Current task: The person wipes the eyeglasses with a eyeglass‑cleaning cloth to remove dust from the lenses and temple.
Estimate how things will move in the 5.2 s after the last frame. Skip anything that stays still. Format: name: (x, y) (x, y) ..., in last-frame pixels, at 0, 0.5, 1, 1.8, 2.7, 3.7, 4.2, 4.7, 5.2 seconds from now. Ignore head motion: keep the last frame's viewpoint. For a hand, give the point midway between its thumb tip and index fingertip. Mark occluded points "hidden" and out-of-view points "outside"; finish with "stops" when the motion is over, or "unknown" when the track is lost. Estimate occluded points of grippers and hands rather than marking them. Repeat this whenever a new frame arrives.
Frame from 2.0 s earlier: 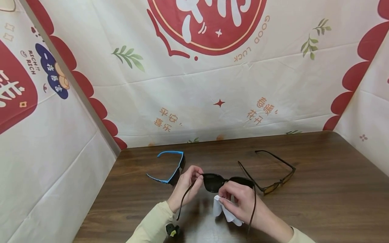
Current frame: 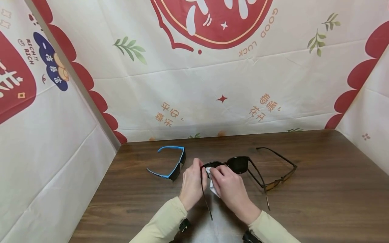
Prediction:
black sunglasses with dark lenses: (224, 165) (226, 164) (228, 168) (227, 168) (230, 165) (229, 170) (228, 171) (229, 173) (228, 168)
white cleaning cloth: (213, 182) (217, 178) (219, 182) (220, 180) (218, 178) (222, 186) (228, 185) (224, 194) (232, 179)
right hand: (218, 174) (222, 169) (227, 171) (228, 170) (225, 167) (227, 177) (233, 176) (227, 186) (246, 173)

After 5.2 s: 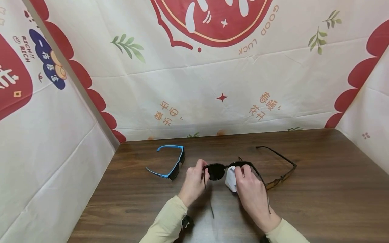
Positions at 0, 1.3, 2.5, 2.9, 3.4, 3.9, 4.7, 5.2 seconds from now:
black sunglasses with dark lenses: (227, 167) (228, 171) (228, 171) (229, 170) (229, 170) (229, 171) (219, 171) (217, 168)
white cleaning cloth: (232, 179) (235, 186) (235, 185) (239, 180) (237, 185) (238, 185) (226, 204) (252, 181)
left hand: (214, 169) (216, 171) (217, 171) (217, 172) (216, 172) (216, 169) (205, 165) (204, 163)
right hand: (246, 173) (249, 172) (246, 171) (252, 168) (251, 170) (252, 170) (238, 194) (266, 173)

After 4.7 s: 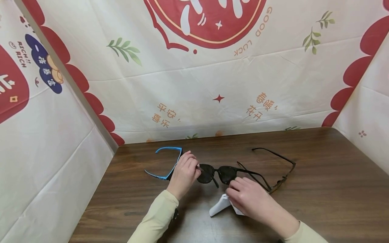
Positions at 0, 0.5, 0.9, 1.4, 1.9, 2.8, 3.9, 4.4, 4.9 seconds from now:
white cleaning cloth: (224, 205) (250, 181) (245, 176) (244, 179) (241, 182) (226, 187) (232, 173) (238, 182) (250, 194)
left hand: (203, 166) (202, 164) (204, 168) (205, 170) (205, 170) (209, 173) (204, 169) (203, 167) (199, 166)
right hand: (235, 194) (264, 173) (256, 166) (253, 167) (251, 169) (235, 171) (244, 162) (248, 172) (257, 181)

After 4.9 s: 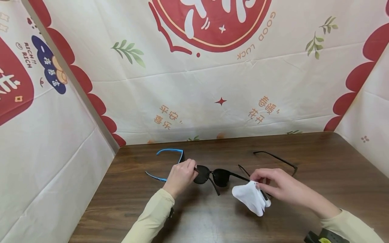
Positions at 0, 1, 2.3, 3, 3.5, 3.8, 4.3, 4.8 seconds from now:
black sunglasses with dark lenses: (211, 173) (208, 176) (210, 182) (214, 182) (226, 190) (225, 189) (212, 178) (200, 166)
white cleaning cloth: (251, 197) (220, 184) (219, 178) (233, 175) (211, 172) (211, 174) (227, 176) (242, 182)
left hand: (200, 168) (206, 169) (207, 168) (206, 169) (215, 172) (216, 171) (210, 165) (197, 157)
right hand: (259, 185) (233, 176) (231, 165) (243, 161) (221, 163) (224, 165) (241, 167) (256, 172)

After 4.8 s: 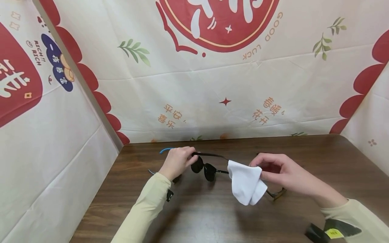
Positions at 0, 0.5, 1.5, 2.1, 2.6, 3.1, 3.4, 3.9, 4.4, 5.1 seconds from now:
black sunglasses with dark lenses: (204, 166) (202, 147) stops
sunglasses with amber lenses: (280, 191) (280, 191) (280, 191) (280, 191) (277, 188) (273, 178) (263, 167) (232, 169) (238, 163) (233, 163)
white cleaning cloth: (246, 182) (247, 192) (263, 185) (282, 172) (288, 174) (290, 175) (286, 184) (238, 177) (227, 167) (225, 164)
left hand: (201, 157) (203, 147) (227, 173) (271, 192) (278, 195) (265, 181) (249, 174) (227, 174) stops
right hand: (260, 173) (260, 183) (275, 177) (296, 165) (301, 167) (304, 168) (290, 171) (245, 167) (231, 172) (234, 167)

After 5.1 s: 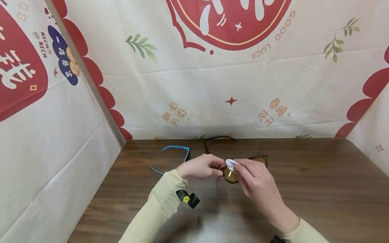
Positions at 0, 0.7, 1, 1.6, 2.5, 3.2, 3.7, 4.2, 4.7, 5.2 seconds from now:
sunglasses with amber lenses: (244, 165) (247, 163) (247, 162) (248, 166) (245, 169) (237, 172) (243, 174) (239, 175) (236, 175) (235, 178)
white cleaning cloth: (231, 165) (237, 167) (228, 170) (242, 170) (242, 179) (234, 182) (227, 181) (233, 185) (246, 186) (261, 174)
left hand: (230, 175) (229, 175) (231, 175) (232, 176) (230, 179) (224, 182) (230, 184) (224, 184) (221, 185) (220, 187)
right hand: (240, 168) (245, 169) (237, 171) (249, 174) (245, 172) (238, 181) (232, 181) (237, 185) (252, 177) (269, 167)

